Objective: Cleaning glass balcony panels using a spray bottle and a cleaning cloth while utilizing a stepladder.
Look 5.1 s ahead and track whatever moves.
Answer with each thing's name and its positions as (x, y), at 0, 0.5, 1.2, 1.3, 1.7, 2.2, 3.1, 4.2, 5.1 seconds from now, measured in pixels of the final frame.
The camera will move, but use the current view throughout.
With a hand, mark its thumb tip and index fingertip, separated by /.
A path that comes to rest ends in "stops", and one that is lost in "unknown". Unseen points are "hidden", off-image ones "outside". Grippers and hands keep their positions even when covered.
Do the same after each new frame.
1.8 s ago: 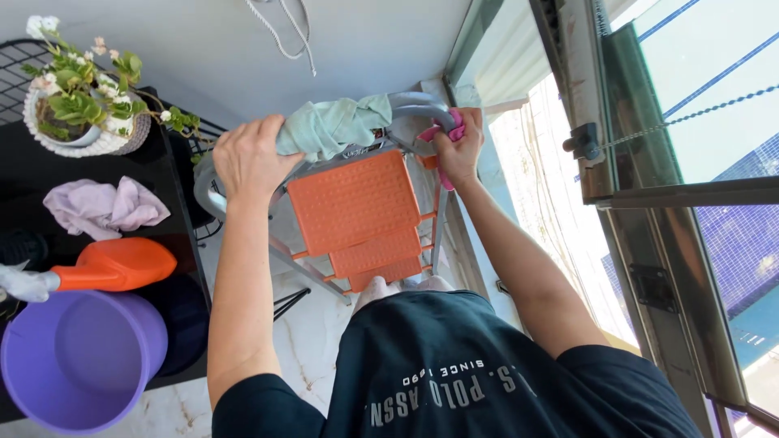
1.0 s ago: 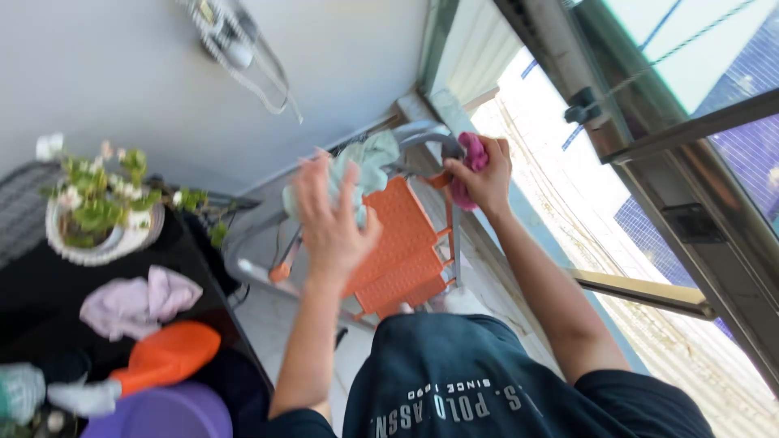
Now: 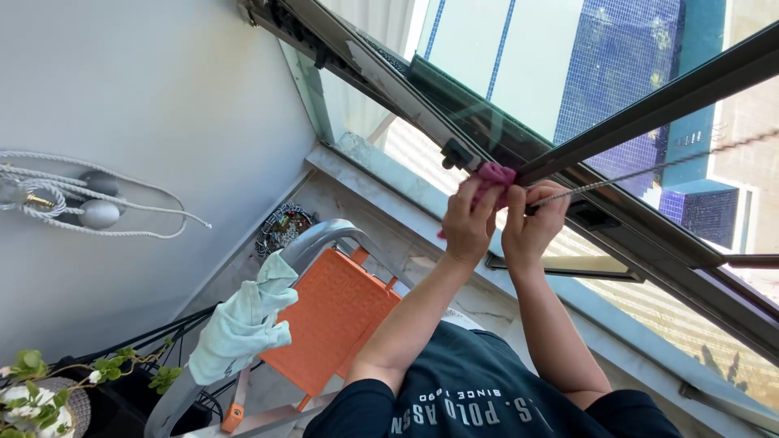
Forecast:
bright pink cloth: (493, 183) (480, 175) (420, 85) (401, 57) (396, 53) outside (331, 83) (317, 68) (305, 67)
beaded pull chain with knob: (651, 169) (611, 162) outside stops
left hand: (498, 202)/(502, 187) (489, 192)/(489, 176) (437, 94)/(417, 71) (412, 53)/(390, 34) (407, 47)/(379, 23) outside (346, 9)/outside outside (344, 6)/outside
right hand: (516, 185)/(528, 199) (505, 183)/(517, 189) (448, 143)/(443, 132) (450, 120)/(438, 101) (444, 94)/(431, 83) (442, 90)/(433, 90) (440, 92)/(432, 90) stops

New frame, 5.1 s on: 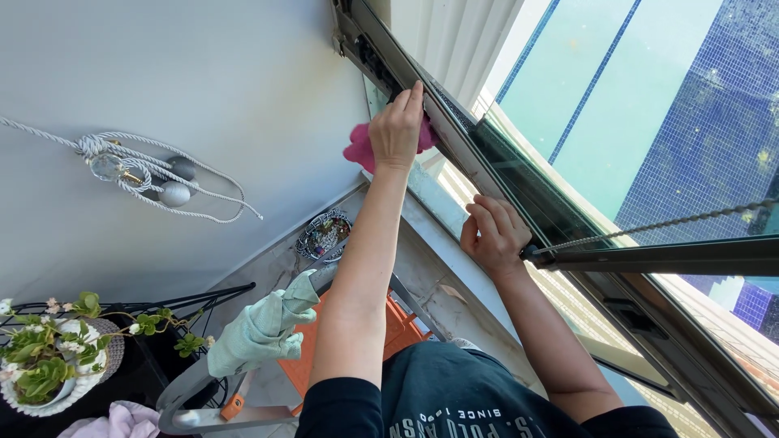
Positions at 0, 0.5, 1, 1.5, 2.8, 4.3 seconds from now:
bright pink cloth: (368, 144) (356, 129) (363, 135) (388, 162) (432, 182) (473, 146)
small scrap of white tape: hidden hidden hidden hidden (424, 135) (399, 213)
left hand: (414, 101)/(413, 83) (417, 106)/(416, 102) (417, 100)/(416, 91) (425, 106)/(421, 113) (428, 135)/(424, 135) (396, 215)/(399, 211)
right hand: (478, 210)/(470, 206) (477, 211)/(469, 208) (477, 211)/(469, 207) (478, 211)/(470, 205) (476, 209)/(468, 204) (442, 134)/(438, 108)

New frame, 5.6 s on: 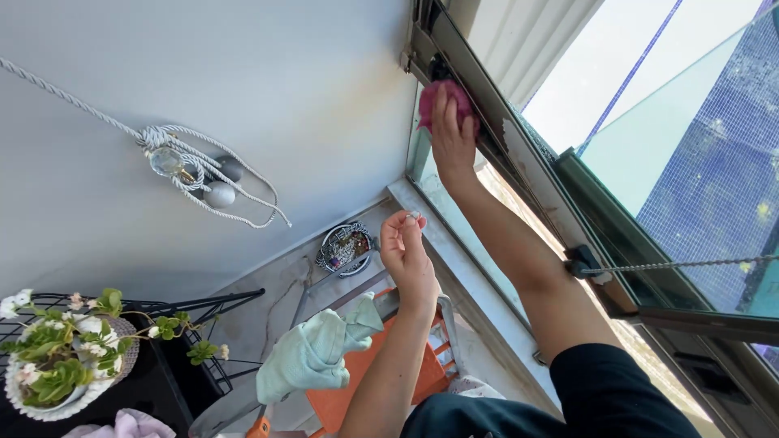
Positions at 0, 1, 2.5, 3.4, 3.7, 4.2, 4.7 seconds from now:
bright pink cloth: (443, 103) (474, 189) outside outside outside stops
pale lilac cloth: (122, 427) (122, 427) (122, 427) (122, 427) (122, 427) (122, 427) outside
small scrap of white tape: (413, 217) (417, 215) outside outside hidden hidden hidden
left hand: (410, 222)/(413, 219) (413, 220)/(416, 219) outside outside outside outside outside
right hand: (432, 122)/(444, 98) (493, 194)/(493, 170) outside outside outside outside outside

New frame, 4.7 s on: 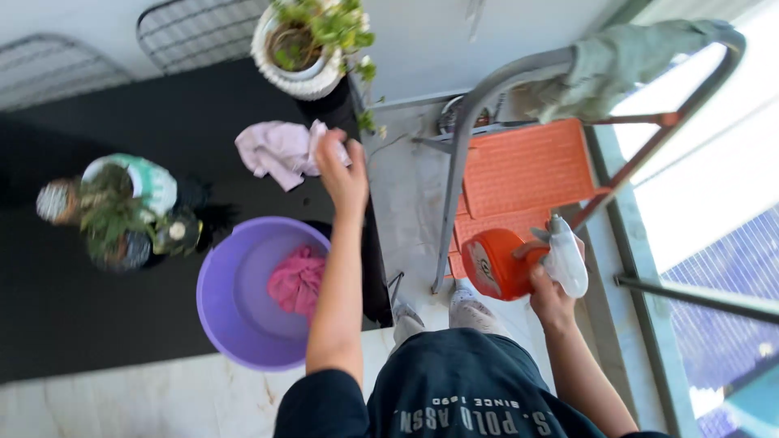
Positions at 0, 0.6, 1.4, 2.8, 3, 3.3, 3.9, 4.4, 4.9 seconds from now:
pale lilac cloth: (290, 151) (385, 224) (528, 72) (567, 73) (571, 63) (558, 60) outside outside outside
orange spray bottle: (511, 262) (500, 266) (677, 256) (749, 99) (738, 80) outside hidden hidden outside
left hand: (357, 144)/(339, 134) (374, 232)/(364, 215) (563, 92)/(535, 40) (612, 65)/(591, 22) (624, 49)/(592, 9) (610, 48)/(573, 13) outside unknown
right hand: (529, 269)/(549, 228) (517, 281)/(526, 213) (715, 245)/(735, 217) (772, 10)/outside outside outside unknown

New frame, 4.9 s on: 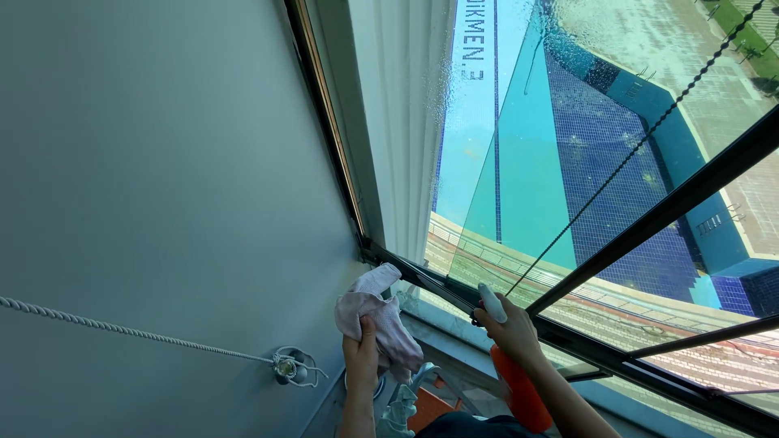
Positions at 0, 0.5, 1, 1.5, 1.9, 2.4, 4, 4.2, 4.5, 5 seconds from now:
pale lilac cloth: (377, 319) (361, 322) (349, 379) (391, 402) (396, 400) (394, 402) hidden hidden (359, 227) (382, 214)
orange spray bottle: (512, 365) (496, 325) (513, 311) (441, 325) (421, 308) (412, 317) (415, 318) (425, 292) (497, 211) outside
left hand: (365, 317)/(371, 308) (328, 344)/(323, 328) (362, 383)/(355, 380) (420, 416)/(380, 403) (425, 415)/(381, 403) (424, 422)/(384, 407) unknown
right hand: (481, 308)/(488, 304) (495, 297)/(501, 261) (519, 295)/(533, 251) (442, 327)/(427, 300) (420, 330)/(409, 306) (404, 335)/(402, 312) (413, 321)/(418, 302) (431, 279)/(438, 255) (519, 189)/(533, 158) outside

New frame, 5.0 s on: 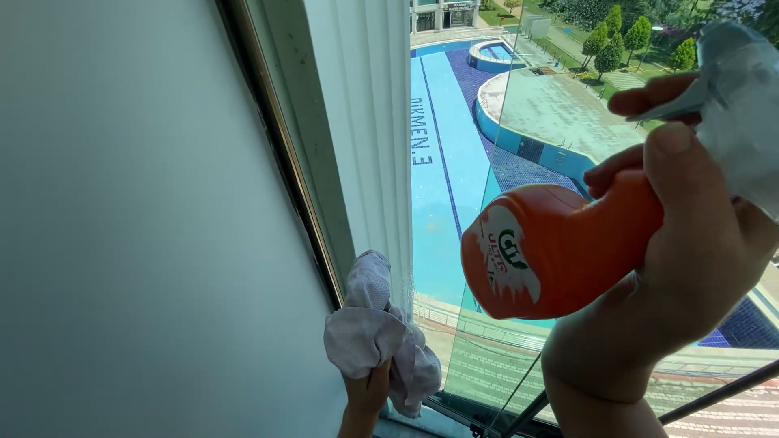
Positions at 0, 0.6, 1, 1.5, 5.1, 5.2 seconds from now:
pale lilac cloth: (377, 337) (368, 342) (379, 346) (428, 312) (595, 42) (470, 84)
orange spray bottle: (584, 237) (664, 335) (565, 409) (437, 395) (438, 271) (430, 273)
left hand: (384, 356)/(375, 338) (371, 357)/(363, 337) (378, 362)/(374, 342) (415, 406)/(433, 339) (440, 234)/(416, 183) (432, 229)/(413, 195)
right hand: (665, 157)/(661, 136) outside/(770, 273) (567, 353)/(565, 338) (437, 391)/(423, 345) outside outside

